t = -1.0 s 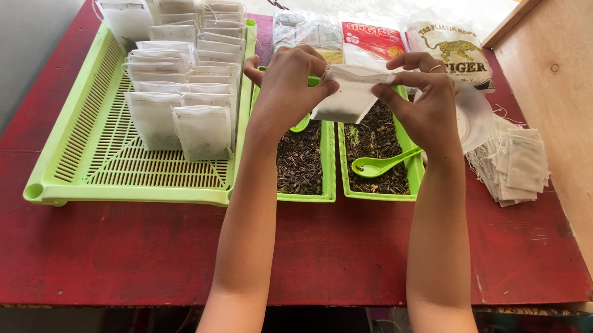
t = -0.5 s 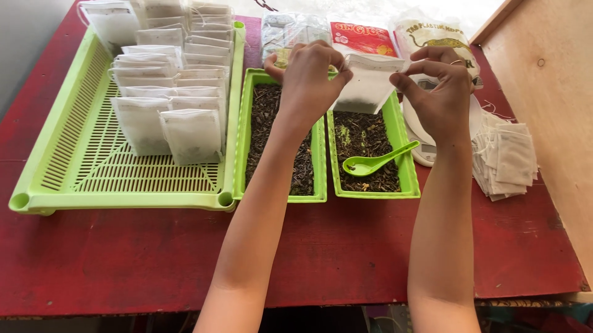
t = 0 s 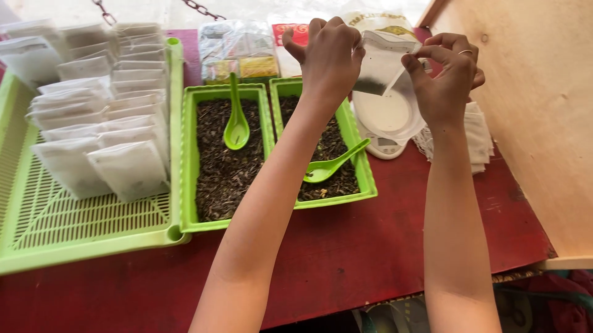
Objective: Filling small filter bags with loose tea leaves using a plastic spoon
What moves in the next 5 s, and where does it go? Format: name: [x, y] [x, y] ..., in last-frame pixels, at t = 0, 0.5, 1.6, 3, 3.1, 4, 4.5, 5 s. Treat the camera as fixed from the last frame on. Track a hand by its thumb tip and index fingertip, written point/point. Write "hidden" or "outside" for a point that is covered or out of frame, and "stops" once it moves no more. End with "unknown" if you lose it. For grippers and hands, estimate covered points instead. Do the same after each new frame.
white filter bag with tea leaves: [380, 65] [396, 84] [389, 82] [390, 84] [390, 84] [286, 49] [39, 50] outside
left hand: [356, 50]/[359, 57] [376, 72]/[377, 74] [360, 78]/[364, 78] [380, 62]/[380, 60] [388, 59]/[387, 57] [256, 29]/[255, 32] outside outside
right hand: [400, 56]/[409, 57] [419, 78]/[423, 76] [434, 92]/[429, 87] [410, 67]/[412, 62] [413, 71]/[416, 64] [309, 28]/[312, 25] [47, 22]/[41, 13] outside

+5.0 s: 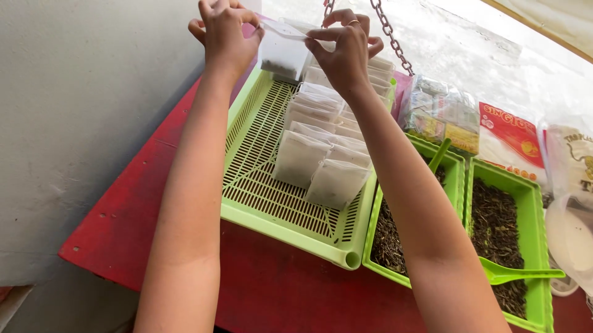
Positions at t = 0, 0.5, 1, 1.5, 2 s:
white filter bag with tea leaves: [284, 48] [289, 63] [291, 61] [291, 61] hidden
left hand: [261, 30]/[262, 25] [265, 52]/[270, 40] [257, 53]/[264, 57] [435, 109]/[438, 114] outside
right hand: [306, 41]/[306, 34] [309, 60]/[311, 50] [329, 81]/[327, 76] [467, 136]/[464, 132] outside

